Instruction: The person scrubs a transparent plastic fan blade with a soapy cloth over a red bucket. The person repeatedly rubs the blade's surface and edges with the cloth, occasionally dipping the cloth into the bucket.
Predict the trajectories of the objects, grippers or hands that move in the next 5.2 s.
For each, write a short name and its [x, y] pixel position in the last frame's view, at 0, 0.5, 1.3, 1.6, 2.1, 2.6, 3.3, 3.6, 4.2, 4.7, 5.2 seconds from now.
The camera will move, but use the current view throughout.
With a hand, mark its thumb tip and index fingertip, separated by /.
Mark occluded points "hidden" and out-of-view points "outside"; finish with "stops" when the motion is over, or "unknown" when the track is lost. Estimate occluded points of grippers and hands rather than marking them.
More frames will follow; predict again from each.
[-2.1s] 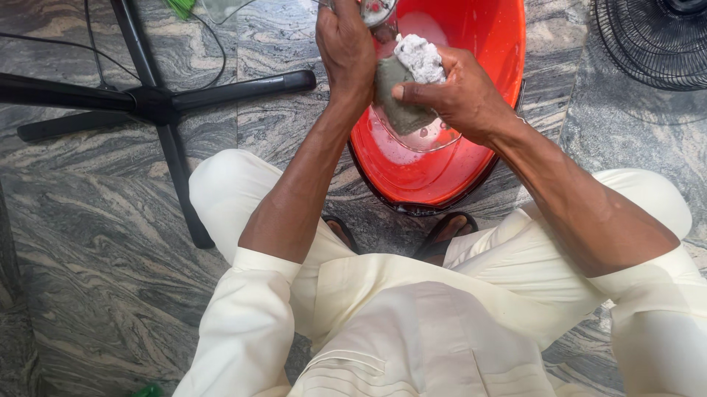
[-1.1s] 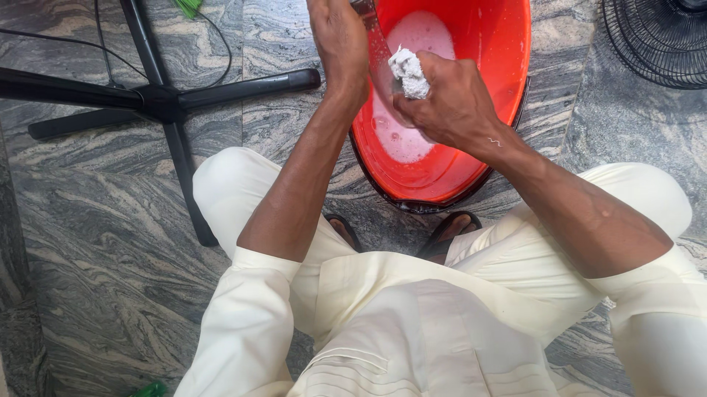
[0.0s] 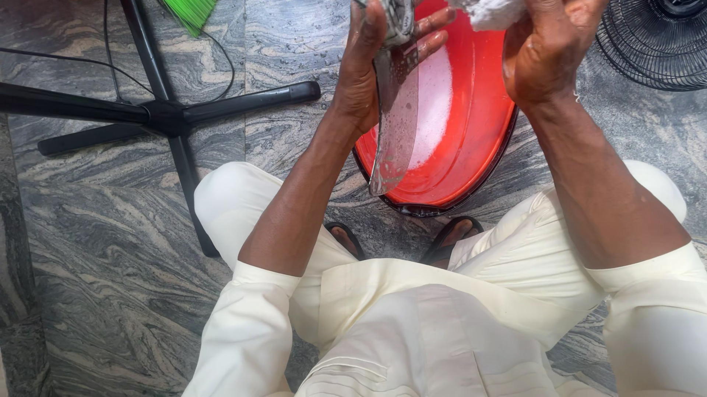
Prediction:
transparent plastic fan blade: [395, 22] [401, 49] [397, 37] [408, 51] [406, 51] [405, 49] [413, 63] [405, 52] [409, 57] [404, 58] [393, 53]
white soapy cloth: [489, 11] [413, 37] [419, 50] [421, 40] [429, 42] [432, 55] [427, 52] [427, 61] [429, 44] [431, 56] [428, 66]
left hand: [380, 23]/outside [377, 26]/[414, 17] [375, 37]/[386, 3] [372, 38]/[393, 11] [375, 35]/[396, 7] [374, 26]/[400, 24] [379, 39]/[403, 13] [367, 35]/[401, 11] [377, 32]/[408, 16] [376, 31]/[401, 24] [381, 32]/[391, 16]
right hand: outside [403, 57]/[405, 17] [413, 54]/[418, 42] [419, 43]/[422, 30] [425, 45]/[429, 37] [423, 55]/[426, 46] [424, 51]/[428, 42] [415, 63]/[419, 54] [423, 42]/[429, 37] [417, 59]/[420, 50] [414, 53]/[418, 47]

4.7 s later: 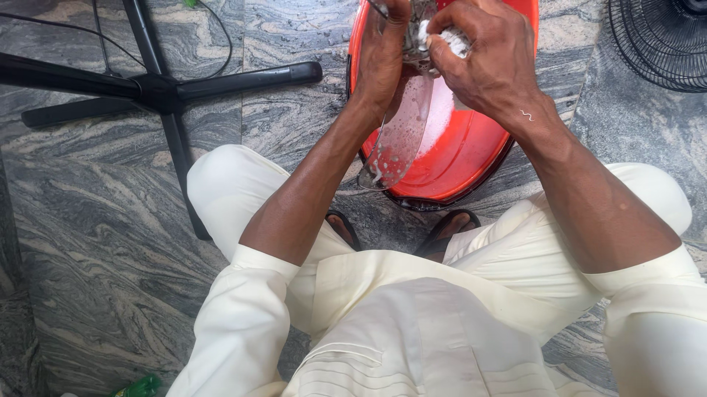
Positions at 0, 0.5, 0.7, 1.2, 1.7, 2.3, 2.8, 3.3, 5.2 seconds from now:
transparent plastic fan blade: [418, 42] [406, 36] [429, 29] [419, 37] [418, 26] [413, 25] [399, 17] [412, 31] [436, 35]
white soapy cloth: [447, 42] [444, 53] [473, 16] [451, 39] [466, 12] [467, 26] [514, 19] [469, 8] hidden
left hand: [392, 11]/[416, 4] [396, 13]/outside [450, 63]/[431, 8] [443, 72]/[431, 12] [437, 59]/[440, 35] [417, 28]/[425, 6] [412, 32]/[411, 4] [418, 60]/[421, 35] [450, 41]/[458, 51]
right hand: [433, 44]/[437, 35] [430, 38]/[434, 32] outside/[448, 1] [438, 27]/[444, 21] outside [459, 1]/outside outside outside unknown

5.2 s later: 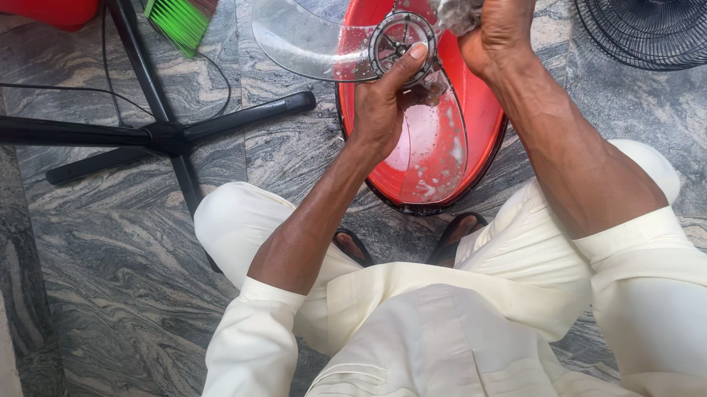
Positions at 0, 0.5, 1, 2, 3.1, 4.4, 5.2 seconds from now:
transparent plastic fan blade: [402, 49] [324, 20] [312, 21] [434, 35] [420, 76] [418, 67] [417, 44]
white soapy cloth: hidden [413, 46] [433, 43] [479, 36] [470, 52] [430, 58] [464, 26]
left hand: [415, 52]/[425, 60] [344, 13]/[343, 10] [326, 23]/[327, 15] [427, 64]/[414, 6] [437, 82]/[425, 43] [399, 37]/[436, 30] [413, 36]/[426, 10]

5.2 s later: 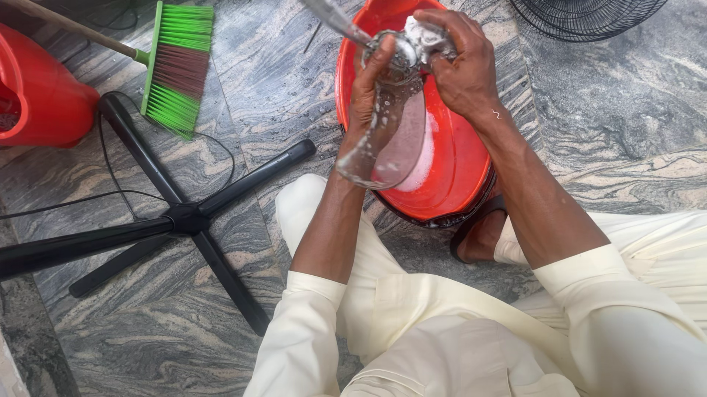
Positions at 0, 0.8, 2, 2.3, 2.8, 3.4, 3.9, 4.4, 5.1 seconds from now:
transparent plastic fan blade: [392, 61] [388, 67] [405, 64] [405, 70] [407, 68] [409, 62] [419, 69] [419, 48] [445, 93]
white soapy cloth: [426, 37] [445, 32] [419, 46] [423, 59] [435, 32] [423, 64] [455, 70] [466, 61] [469, 101]
left hand: [387, 54]/[391, 33] [401, 90]/[382, 37] [372, 51]/[391, 32] [365, 59]/[399, 41] [374, 51]/[408, 42] [374, 55]/[402, 39] [377, 53]/[403, 27] [398, 37]/[416, 32] [434, 70]/[437, 64]
right hand: [441, 59]/[422, 28] [442, 50]/[443, 15] [428, 65]/[409, 39] [432, 64]/[414, 38] [437, 51]/[430, 26] [442, 79]/[427, 55] [457, 71]/[451, 49] [456, 87]/[460, 55] [476, 111]/[460, 90]

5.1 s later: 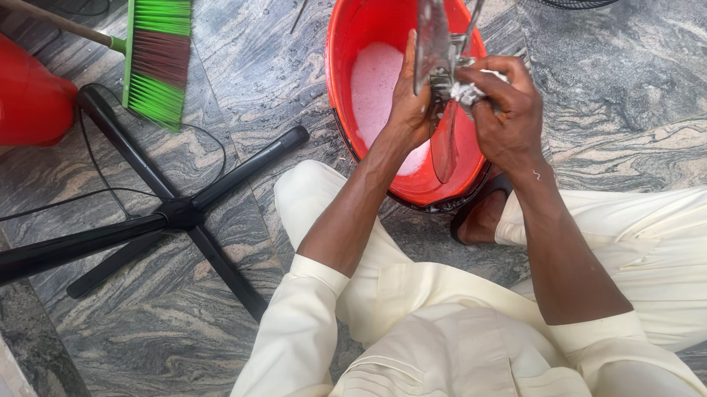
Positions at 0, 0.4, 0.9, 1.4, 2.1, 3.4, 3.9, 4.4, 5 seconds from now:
transparent plastic fan blade: [444, 77] [420, 74] [393, 63] [363, 63] [393, 78] [404, 69] [396, 75] [429, 71] [411, 75]
white soapy cloth: [471, 88] [450, 65] [437, 68] [408, 104] [407, 48] [423, 67] [442, 23] [448, 0] [428, 19]
left hand: [432, 53]/[435, 46] [417, 75]/[424, 71] [372, 39]/[394, 33] [335, 42]/[362, 42] [376, 52]/[389, 42] [388, 40]/[378, 51] [411, 64]/[376, 46] [428, 83]/[434, 63] [413, 90]/[401, 56]
right hand: [478, 98]/[461, 77] [460, 67]/[455, 47] [441, 68]/[437, 54] [412, 104]/[411, 87] [407, 45]/[426, 27] [407, 76]/[403, 52] [439, 33]/outside [451, 0]/[439, 2] [435, 28]/[430, 7]

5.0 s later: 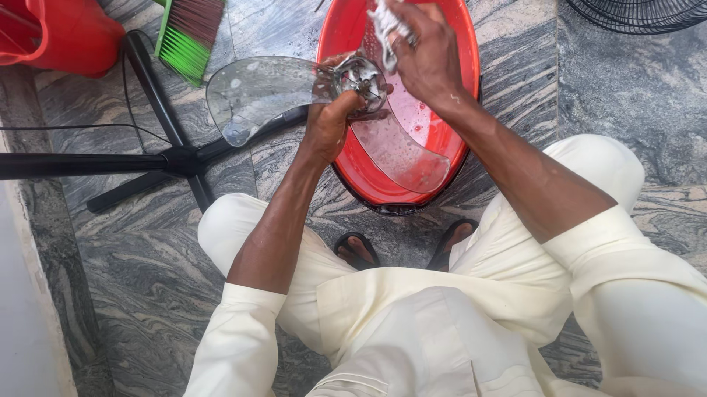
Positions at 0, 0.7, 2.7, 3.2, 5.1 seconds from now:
transparent plastic fan blade: [359, 85] [340, 68] [345, 82] [367, 62] [344, 83]
white soapy cloth: [389, 29] [372, 41] [433, 17] [407, 24] [377, 44]
left hand: [357, 101]/[354, 63] [362, 85]/[338, 38] [337, 96]/[327, 30] [385, 108]/[344, 26] [336, 77]/[320, 29]
right hand: [396, 40]/[392, 16] [377, 44]/[370, 15] outside [405, 29]/[406, 12] [395, 65]/[390, 37]

